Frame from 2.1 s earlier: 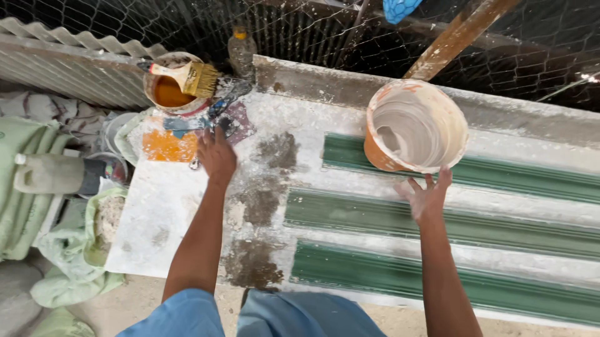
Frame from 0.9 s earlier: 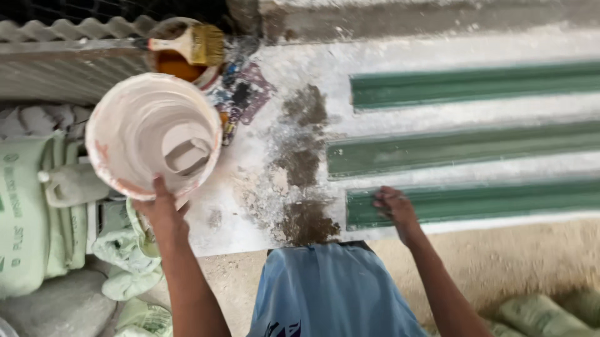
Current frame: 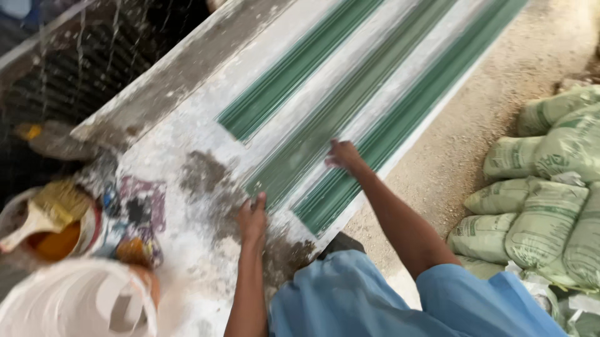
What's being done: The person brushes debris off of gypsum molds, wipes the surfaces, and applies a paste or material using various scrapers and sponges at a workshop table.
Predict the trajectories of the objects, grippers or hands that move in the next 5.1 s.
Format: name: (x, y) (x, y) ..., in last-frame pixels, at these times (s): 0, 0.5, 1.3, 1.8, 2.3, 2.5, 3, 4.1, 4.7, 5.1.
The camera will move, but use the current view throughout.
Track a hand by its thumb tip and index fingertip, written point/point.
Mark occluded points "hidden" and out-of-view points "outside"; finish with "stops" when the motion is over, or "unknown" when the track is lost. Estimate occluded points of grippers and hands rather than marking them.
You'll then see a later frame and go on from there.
long olive-green mold: (347, 101) (326, 116) (354, 83) (354, 83) (354, 83) (354, 83) (354, 83) (343, 111) (346, 108) (335, 116)
long green mold with gray back: (298, 64) (298, 64) outside (333, 3) (277, 1) outside (265, 2) (235, 51) stops
long dark green mold: (411, 112) (411, 112) (411, 112) (411, 112) (411, 112) (411, 112) (411, 112) (411, 112) (411, 112) (415, 125)
left hand: (261, 199)/(263, 209) (229, 229)/(232, 247) (232, 115)/(232, 132) (203, 129)/(210, 142) (146, 171)/(143, 181) (148, 152)/(141, 163) (116, 136)/(133, 135) (234, 235)/(227, 258) (250, 227)/(250, 242) (313, 218)/(316, 237)
right hand: (324, 146)/(331, 149) (299, 176)/(316, 182) (350, 65)/(347, 74) outside/(387, 2) outside outside outside (330, 152)/(346, 131) (348, 143)/(363, 125) (409, 166)/(411, 163)

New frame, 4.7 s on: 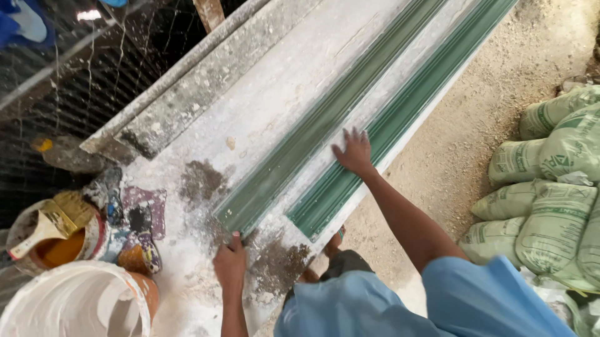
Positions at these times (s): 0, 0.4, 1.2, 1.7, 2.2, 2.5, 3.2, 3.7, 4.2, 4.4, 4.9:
long olive-green mold: (326, 117) (319, 126) (319, 126) (319, 126) (319, 126) (319, 126) (328, 112) (325, 114) (316, 107) (315, 103) (308, 109)
long dark green mold: (398, 117) (390, 125) (380, 153) (379, 150) (376, 137) (364, 159) (372, 154) stops
left hand: (243, 237)/(243, 252) (305, 225)/(309, 244) (274, 278)/(281, 297) (281, 274)/(289, 303) (282, 270)/(287, 283) (284, 270)/(288, 282) (229, 215)/(228, 225) (230, 215)/(227, 225) (215, 207)/(216, 215) (210, 203)/(218, 217) (153, 235)/(129, 238)
right hand: (333, 151)/(347, 133) (395, 169)/(398, 166) (383, 163)/(380, 174) (385, 161)/(382, 168) (366, 178)/(382, 173) (370, 178)/(382, 170) (321, 176)/(313, 157) (292, 174)/(281, 154) (300, 177)/(295, 164) (315, 190)/(308, 179) (322, 182)/(312, 172)

